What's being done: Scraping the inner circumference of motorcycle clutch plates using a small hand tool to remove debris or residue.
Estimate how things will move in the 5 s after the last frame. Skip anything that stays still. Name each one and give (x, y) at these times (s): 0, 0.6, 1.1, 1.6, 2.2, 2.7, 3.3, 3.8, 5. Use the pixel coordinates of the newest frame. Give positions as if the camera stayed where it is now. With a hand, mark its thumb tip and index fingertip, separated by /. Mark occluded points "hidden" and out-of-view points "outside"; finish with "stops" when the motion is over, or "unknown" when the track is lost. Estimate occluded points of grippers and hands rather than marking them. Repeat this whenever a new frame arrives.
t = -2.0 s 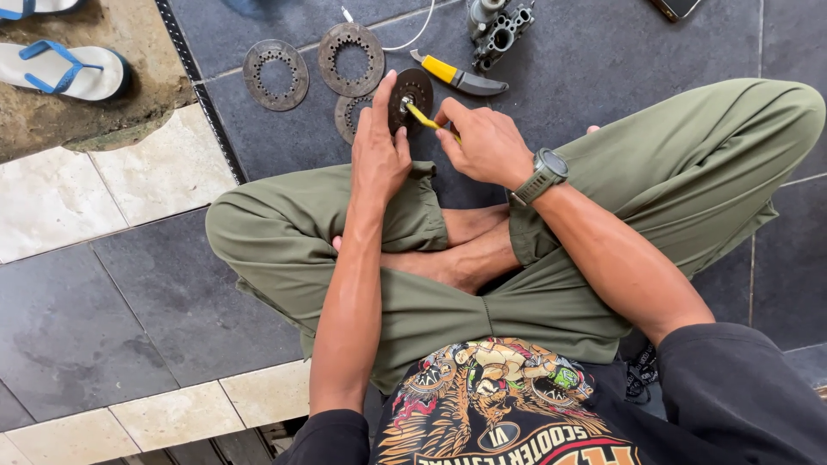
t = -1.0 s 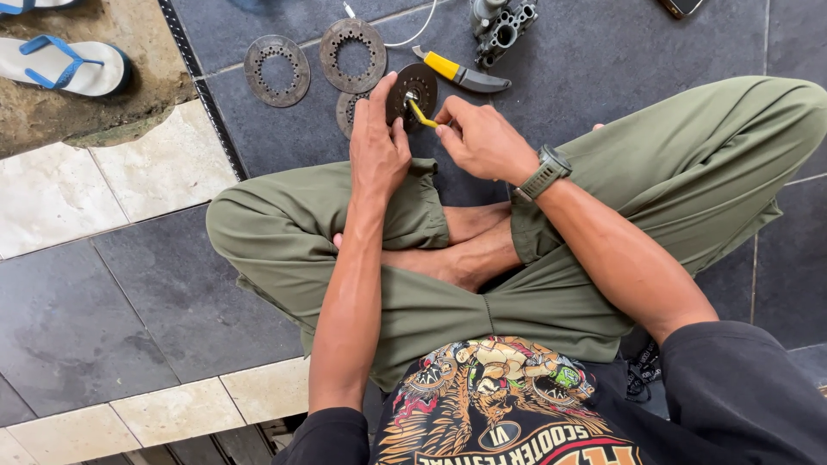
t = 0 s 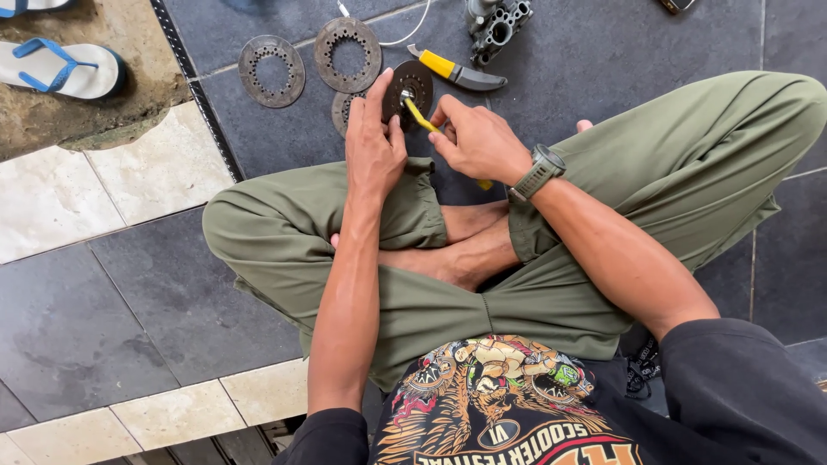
right hand: (438, 138)/(441, 128) (437, 138)/(439, 129) (442, 128)/(448, 112) (437, 135)/(444, 123) (442, 131)/(447, 121) (442, 131)/(448, 117) (440, 131)/(447, 119) (442, 128)/(448, 114) (442, 125)/(444, 113)

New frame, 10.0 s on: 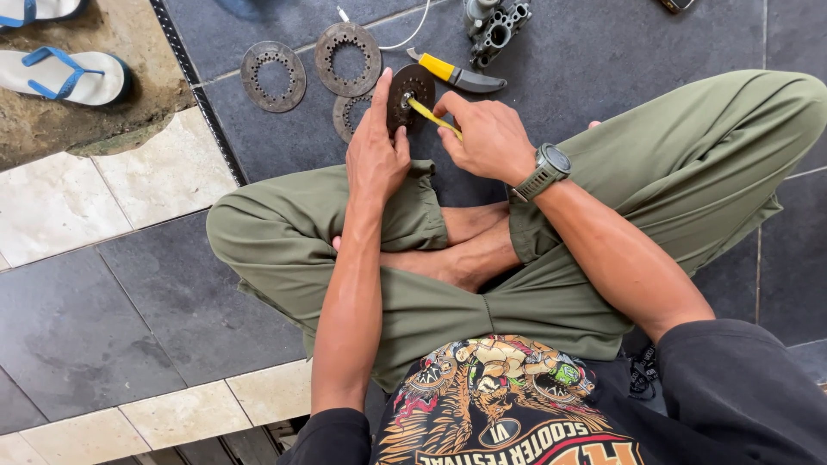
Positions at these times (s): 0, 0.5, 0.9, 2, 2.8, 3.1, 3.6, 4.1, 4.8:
left hand: (396, 136)/(385, 73) (396, 135)/(384, 72) (394, 130)/(377, 74) (395, 136)/(378, 77) (396, 132)/(382, 76) (396, 131)/(381, 74) (382, 121)/(367, 81) (378, 120)/(368, 76) (381, 123)/(368, 88)

